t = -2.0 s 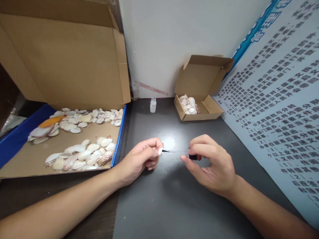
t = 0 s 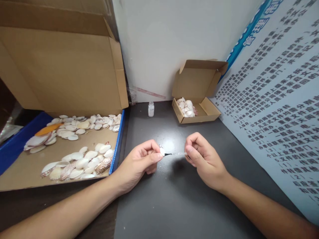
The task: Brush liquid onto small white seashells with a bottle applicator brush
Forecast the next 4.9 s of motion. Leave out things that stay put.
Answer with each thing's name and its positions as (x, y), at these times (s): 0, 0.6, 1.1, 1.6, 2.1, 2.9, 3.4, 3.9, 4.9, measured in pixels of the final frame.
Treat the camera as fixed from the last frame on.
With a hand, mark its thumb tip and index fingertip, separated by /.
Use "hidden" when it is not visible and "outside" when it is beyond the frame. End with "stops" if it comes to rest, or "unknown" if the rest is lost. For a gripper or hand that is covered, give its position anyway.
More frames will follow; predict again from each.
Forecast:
small white seashell: (162, 152) (163, 156) (164, 157) (163, 158) (163, 155) (166, 160) (164, 157) (163, 155) (162, 155)
applicator brush with black cap: (179, 154) (181, 155) (183, 154) (187, 154) (181, 153) (183, 156) (185, 156) (180, 147) (181, 153)
left hand: (165, 153)/(158, 157) (166, 156)/(159, 159) (166, 159)/(160, 161) (166, 158)/(160, 160) (165, 158)/(160, 160) (167, 162)/(162, 164) (166, 159)/(159, 160) (165, 156)/(159, 159) (163, 155)/(159, 158)
right hand: (184, 146)/(188, 151) (185, 147)/(191, 153) (182, 149)/(191, 153) (197, 143)/(195, 153) (187, 150)/(191, 153) (183, 151)/(190, 155) (195, 146)/(191, 154) (189, 146)/(187, 147) (184, 152)/(191, 151)

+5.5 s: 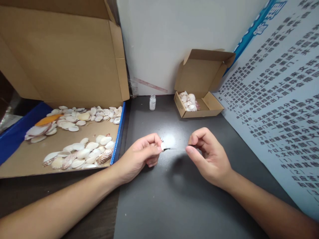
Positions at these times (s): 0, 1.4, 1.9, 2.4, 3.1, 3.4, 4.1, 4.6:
small white seashell: (162, 146) (161, 139) stops
left hand: (165, 147)/(158, 150) (163, 139)/(159, 146) stops
right hand: (186, 147)/(194, 147) (182, 148)/(190, 152) (184, 148)/(194, 152) (186, 149)/(197, 154) (185, 148)/(195, 153) (182, 149)/(191, 154) stops

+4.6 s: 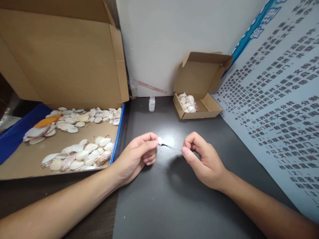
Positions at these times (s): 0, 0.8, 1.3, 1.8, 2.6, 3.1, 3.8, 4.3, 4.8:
small white seashell: (160, 141) (159, 141) (160, 142) (160, 142) (161, 143) (161, 145) (162, 146) stops
left hand: (161, 141)/(158, 145) (160, 142)/(158, 146) (161, 143)/(158, 146) (160, 143)/(156, 146) (162, 143)/(157, 147) (162, 145)/(157, 149) (163, 146)/(158, 150) stops

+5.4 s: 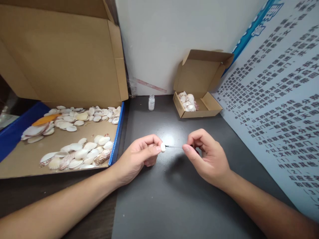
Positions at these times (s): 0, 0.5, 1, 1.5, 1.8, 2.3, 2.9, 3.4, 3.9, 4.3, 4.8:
right hand: (182, 147)/(189, 150) (187, 148)/(193, 151) (183, 146)/(192, 151) (186, 147)/(192, 150) (183, 144)/(190, 148) (185, 146)/(191, 149) (184, 146)/(191, 148) (183, 146)/(190, 147) (185, 146)/(191, 148) stops

